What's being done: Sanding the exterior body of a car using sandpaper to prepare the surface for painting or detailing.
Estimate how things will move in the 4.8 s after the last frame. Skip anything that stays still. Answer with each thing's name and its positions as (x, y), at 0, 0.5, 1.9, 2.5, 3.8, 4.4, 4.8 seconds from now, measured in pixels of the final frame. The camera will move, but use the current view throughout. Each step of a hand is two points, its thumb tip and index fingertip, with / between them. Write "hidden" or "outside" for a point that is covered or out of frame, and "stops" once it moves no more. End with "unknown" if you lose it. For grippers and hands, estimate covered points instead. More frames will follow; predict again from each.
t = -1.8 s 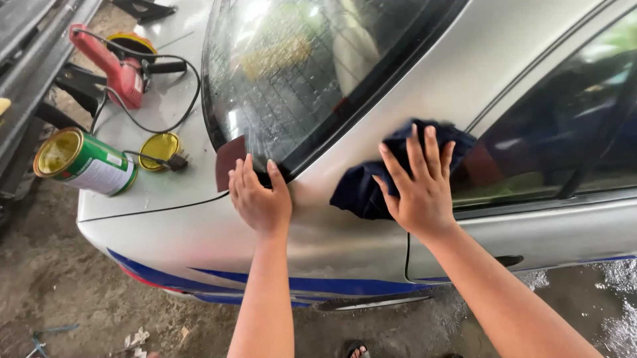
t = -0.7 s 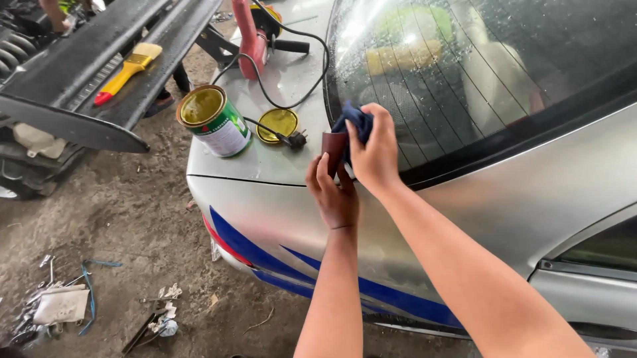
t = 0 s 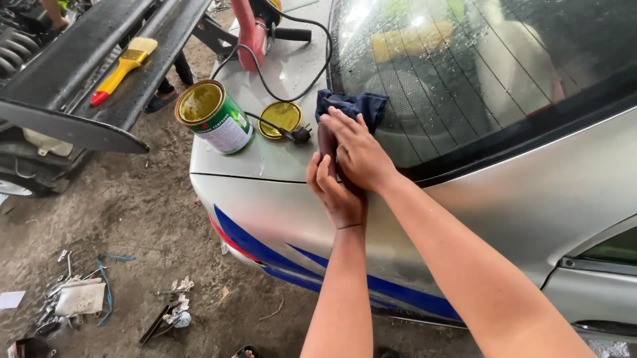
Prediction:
dark blue cloth: (351, 108) (343, 121) stops
sandpaper sheet: (328, 147) (353, 143) (544, 224) (513, 214) (498, 220) (482, 216) (481, 218)
left hand: (337, 167)/(326, 158) (367, 165)/(335, 158) (540, 205)/(533, 192) (485, 219)/(488, 174) (469, 225)/(470, 184) (461, 230)/(459, 193) (460, 234)/(459, 196)
right hand: (343, 145)/(321, 117) (340, 143)/(354, 116) (549, 250)/(531, 222) (506, 232)/(495, 206) (507, 245)/(489, 226) (482, 250)/(465, 230) (483, 240)/(468, 221)

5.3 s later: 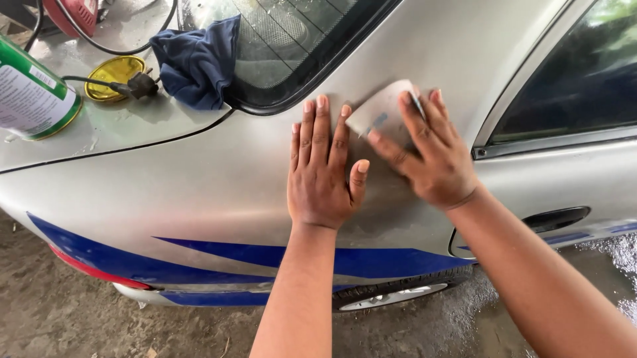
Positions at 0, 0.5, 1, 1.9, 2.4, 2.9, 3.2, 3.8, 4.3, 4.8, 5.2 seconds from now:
sandpaper sheet: (386, 116) (451, 53) (391, 90) (411, 120) (400, 165) (390, 186) (385, 197) (374, 204) (387, 217) (368, 226) (405, 199)
left hand: (366, 162)/(344, 108) (365, 160)/(349, 110) (364, 160)/(346, 110) (364, 162)/(340, 110) (363, 173)/(341, 131) (353, 213)/(337, 196) (354, 211)/(336, 186) (352, 232)/(338, 205) (352, 247)/(340, 218) (352, 256)/(341, 223) (354, 262)/(340, 225)
right hand: (399, 145)/(369, 135) (458, 90)/(419, 74) (393, 133)/(371, 116) (408, 155)/(386, 141) (407, 188)/(387, 171) unknown

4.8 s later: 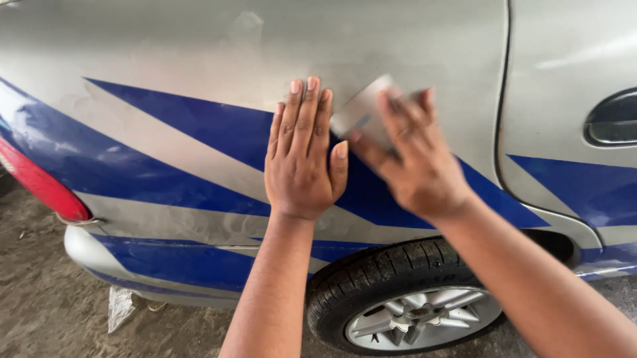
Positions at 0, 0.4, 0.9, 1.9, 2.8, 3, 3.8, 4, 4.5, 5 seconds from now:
sandpaper sheet: (368, 114) (419, 69) (414, 146) (423, 147) (422, 164) (420, 157) (435, 129) (433, 146) (427, 150) (431, 142)
left hand: (343, 143)/(326, 91) (345, 148)/(324, 93) (347, 146)/(325, 93) (393, 122)/(386, 75) (405, 150)/(386, 147) (396, 145)/(381, 147) (401, 153)/(383, 127) (403, 157)/(384, 121) (401, 154)/(415, 124) (405, 161)/(408, 119)
right hand: (390, 138)/(358, 127) (420, 112)/(405, 93) (428, 159)/(409, 150) (430, 169)/(410, 151) (431, 174)/(423, 153) (465, 152)/(433, 124) (432, 139)/(414, 115) (415, 155)/(403, 146) (430, 163)/(421, 129) (443, 147)/(426, 131)

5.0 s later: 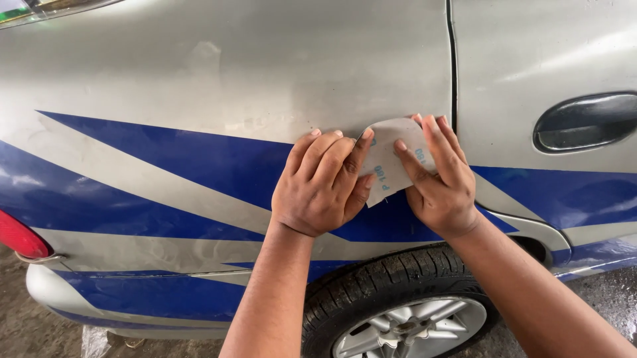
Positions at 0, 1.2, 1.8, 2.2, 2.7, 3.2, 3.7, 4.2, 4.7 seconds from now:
sandpaper sheet: (393, 157) (395, 148) (417, 118) (380, 129) (401, 84) (396, 103) (388, 142) (423, 153) (410, 184)
left hand: (369, 177)/(369, 136) (382, 206)/(345, 117) (400, 209)/(341, 102) (398, 206)/(338, 104) (401, 199)/(341, 103) (401, 199)/(339, 103) (400, 202)/(339, 99) (391, 228)/(345, 142) (390, 233)/(344, 144)
right hand: (406, 161)/(389, 146) (406, 169)/(389, 150) (419, 156)/(411, 131) (394, 168)/(385, 130) (415, 120)/(407, 99) (404, 148)/(390, 126) (411, 168)/(402, 144) (424, 188)/(420, 165) (428, 210)/(415, 189)

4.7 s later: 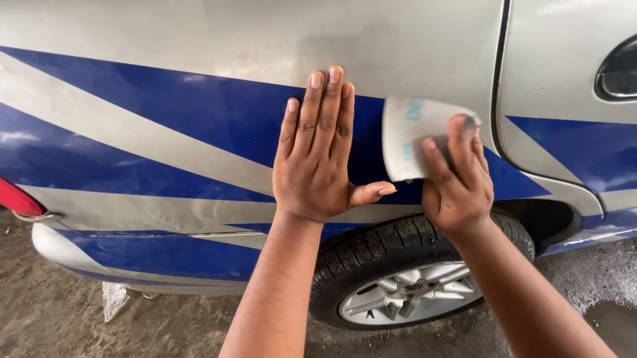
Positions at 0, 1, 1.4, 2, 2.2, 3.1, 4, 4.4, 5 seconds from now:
sandpaper sheet: (424, 137) (462, 143) (446, 152) (406, 157) (395, 152) (390, 153) (417, 142) (400, 140) (453, 138)
left hand: (399, 191)/(350, 88) (398, 188)/(349, 88) (397, 189)/(348, 89) (382, 173)/(348, 89) (379, 173)/(345, 90) (381, 206)/(343, 116) (388, 214)/(348, 118) (387, 205)/(349, 119) (384, 216)/(346, 124)
right hand: (443, 167)/(430, 143) (464, 180)/(459, 156) (451, 185)/(444, 164) (415, 185)/(412, 165) (410, 181)/(403, 161) (413, 179)/(399, 153) (427, 172)/(424, 143) (419, 166)/(409, 140) (449, 179)/(450, 152)

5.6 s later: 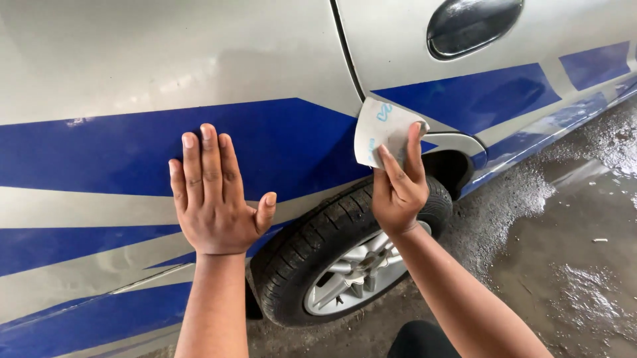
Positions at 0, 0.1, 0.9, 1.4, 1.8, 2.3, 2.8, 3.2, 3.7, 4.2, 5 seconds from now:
sandpaper sheet: (386, 132) (376, 143) (371, 134) (335, 120) (330, 129) (327, 145) (321, 138) (316, 161) (328, 148) (309, 185) (338, 172)
left hand: (273, 197)/(225, 136) (272, 197)/(225, 137) (336, 139)/(327, 131) (302, 113)/(269, 62) (296, 125)/(279, 77) (294, 133)/(279, 85) (277, 139)/(273, 98) (262, 166)/(257, 120) (263, 166)/(259, 121) (262, 169)/(257, 124) (276, 171)/(262, 126)
right hand: (379, 160)/(380, 149) (365, 174)/(375, 156) (370, 129)/(386, 105) (318, 119)/(340, 71) (316, 131)/(327, 85) (309, 150)/(321, 101) (305, 141)/(321, 93) (299, 165)/(311, 117) (307, 160)/(326, 113) (295, 191)/(302, 147) (320, 177)/(347, 141)

